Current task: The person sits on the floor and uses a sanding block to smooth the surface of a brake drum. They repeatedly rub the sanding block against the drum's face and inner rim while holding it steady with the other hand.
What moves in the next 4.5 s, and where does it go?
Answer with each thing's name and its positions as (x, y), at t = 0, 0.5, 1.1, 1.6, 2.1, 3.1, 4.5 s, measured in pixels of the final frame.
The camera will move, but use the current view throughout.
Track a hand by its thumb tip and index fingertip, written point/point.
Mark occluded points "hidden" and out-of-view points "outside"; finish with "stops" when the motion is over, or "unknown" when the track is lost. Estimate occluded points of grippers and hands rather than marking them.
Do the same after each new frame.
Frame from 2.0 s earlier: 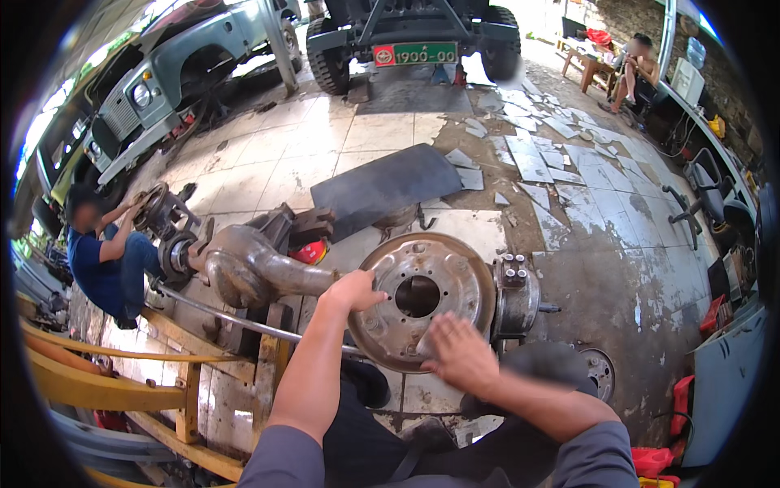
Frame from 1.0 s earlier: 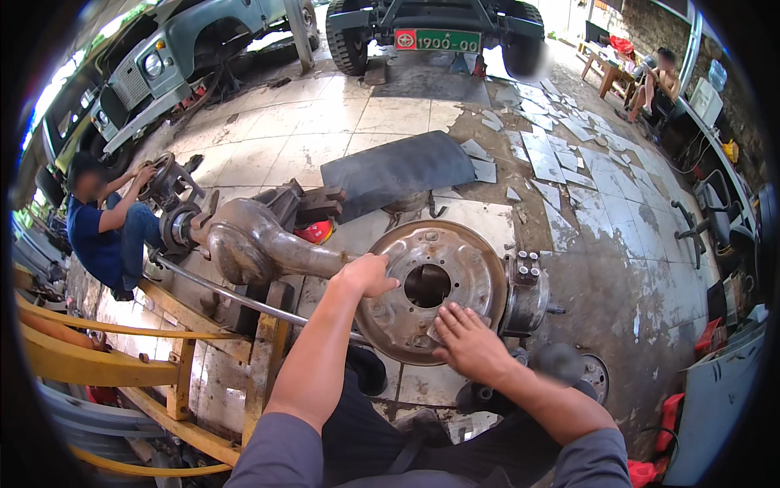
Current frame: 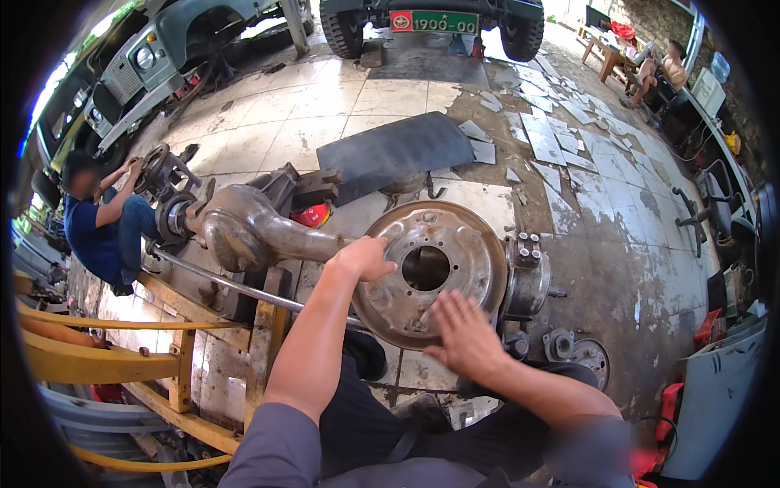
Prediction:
grey-brown sandpaper piece: (451, 317) (453, 309) (450, 317) (447, 324) (455, 301) (445, 301) (443, 327)
right hand: (424, 348)/(436, 302) (435, 336)/(450, 291) unknown

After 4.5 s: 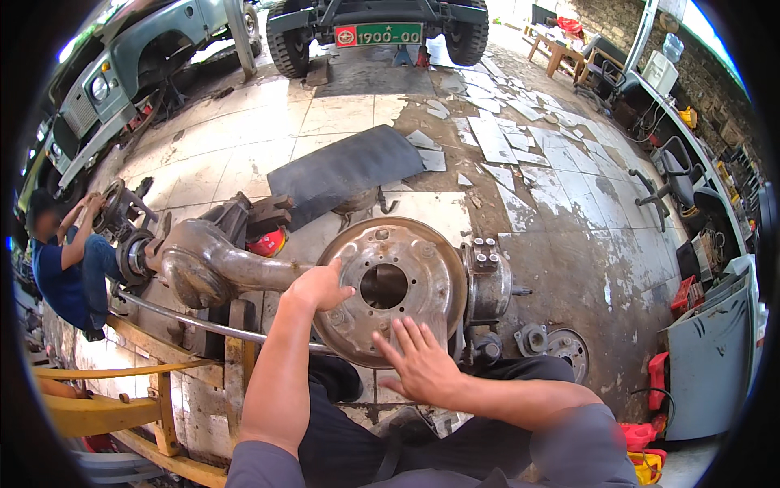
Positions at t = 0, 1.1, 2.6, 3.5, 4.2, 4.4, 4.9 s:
grey-brown sandpaper piece: (409, 340) (416, 335) (412, 339) (412, 340) (417, 334) (420, 329) (428, 317)
right hand: (380, 381)/(378, 332) (387, 372)/(397, 325) (390, 385)/(387, 340) (390, 383)/(389, 339) (401, 369)/(399, 325) unknown

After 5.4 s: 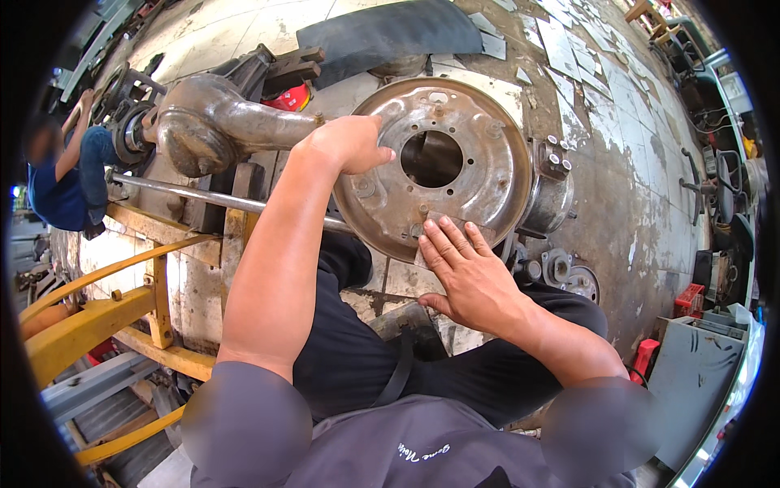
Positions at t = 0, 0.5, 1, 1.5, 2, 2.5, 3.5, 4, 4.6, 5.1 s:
grey-brown sandpaper piece: (452, 244) (466, 211) (460, 218) (469, 220) (467, 220) (467, 218) (465, 214) (462, 203) (463, 214) (456, 197)
right hand: (421, 296)/(425, 238) (432, 252)/(451, 193) (424, 260)/(440, 198) (465, 261)/(450, 223) (426, 274)/(442, 214) unknown

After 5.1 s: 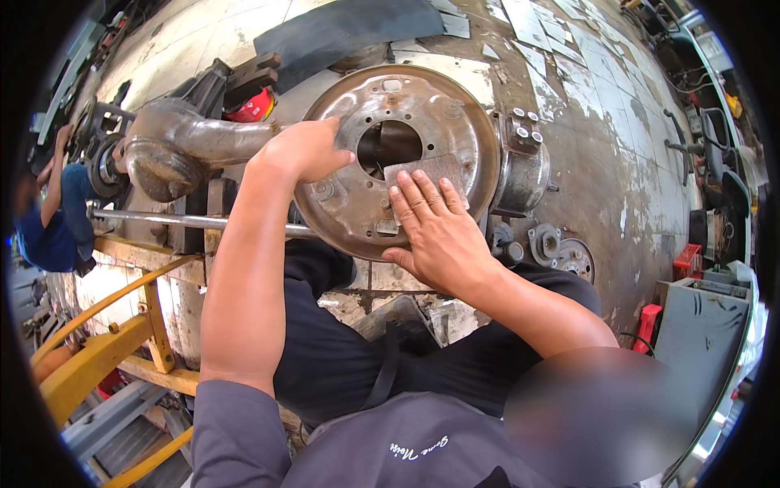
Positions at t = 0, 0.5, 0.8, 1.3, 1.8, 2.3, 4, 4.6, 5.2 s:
grey-brown sandpaper piece: (425, 187) (437, 216) (430, 195) (440, 215) (435, 201) (430, 188) (434, 207) (439, 208) (442, 209)
right hand: (386, 253)/(397, 186) (394, 280)/(408, 213) (391, 258)/(402, 193) (405, 279)/(413, 214) unknown

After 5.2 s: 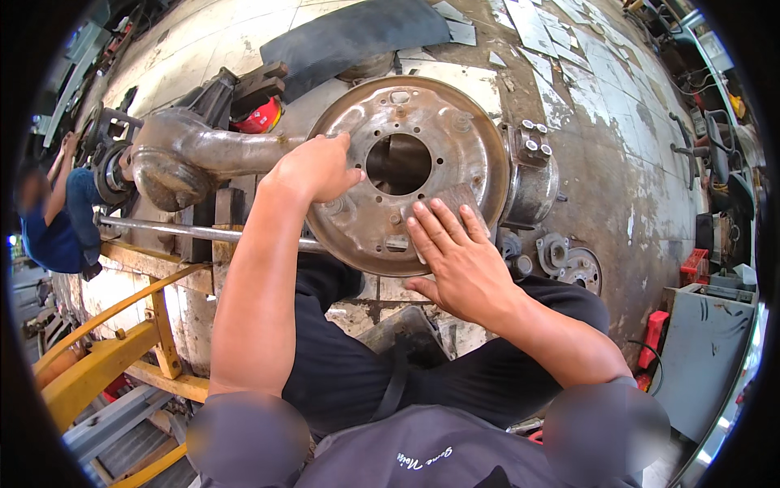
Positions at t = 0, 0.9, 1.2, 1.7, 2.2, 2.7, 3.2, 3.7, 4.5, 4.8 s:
right hand: (407, 280)/(414, 217) (398, 276)/(413, 209) (404, 273)/(416, 210) (401, 282)/(412, 219) (402, 295)/(410, 231) (407, 281)/(410, 219) stops

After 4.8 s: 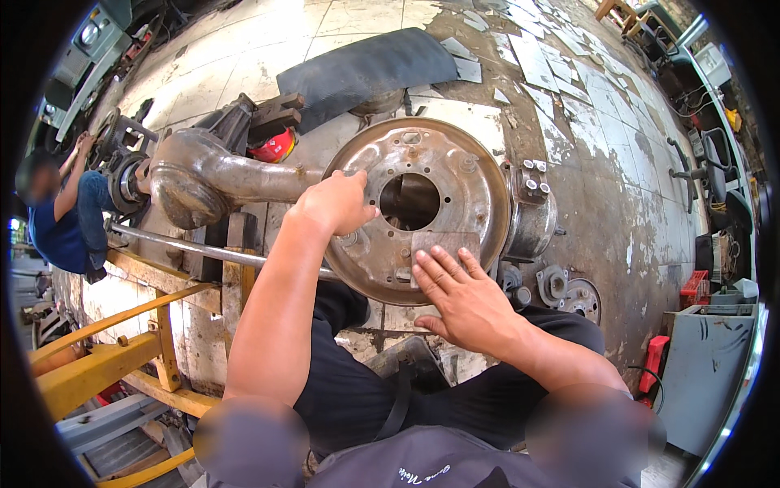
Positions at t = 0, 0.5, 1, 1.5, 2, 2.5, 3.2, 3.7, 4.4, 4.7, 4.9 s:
grey-brown sandpaper piece: (445, 260) (451, 245) (441, 267) (444, 266) (452, 249) (438, 276) (426, 297) (437, 282) (396, 285) (414, 282) (394, 286)
right hand: (418, 319)/(421, 265) (417, 311)/(421, 258) (413, 325)/(415, 274) (420, 313)/(419, 263) (424, 298)/(435, 241) (421, 325)/(425, 266) (414, 349)/(412, 291) (423, 332)/(424, 276) (392, 334)/(388, 279) (399, 331)/(399, 275) (390, 335)/(381, 282)

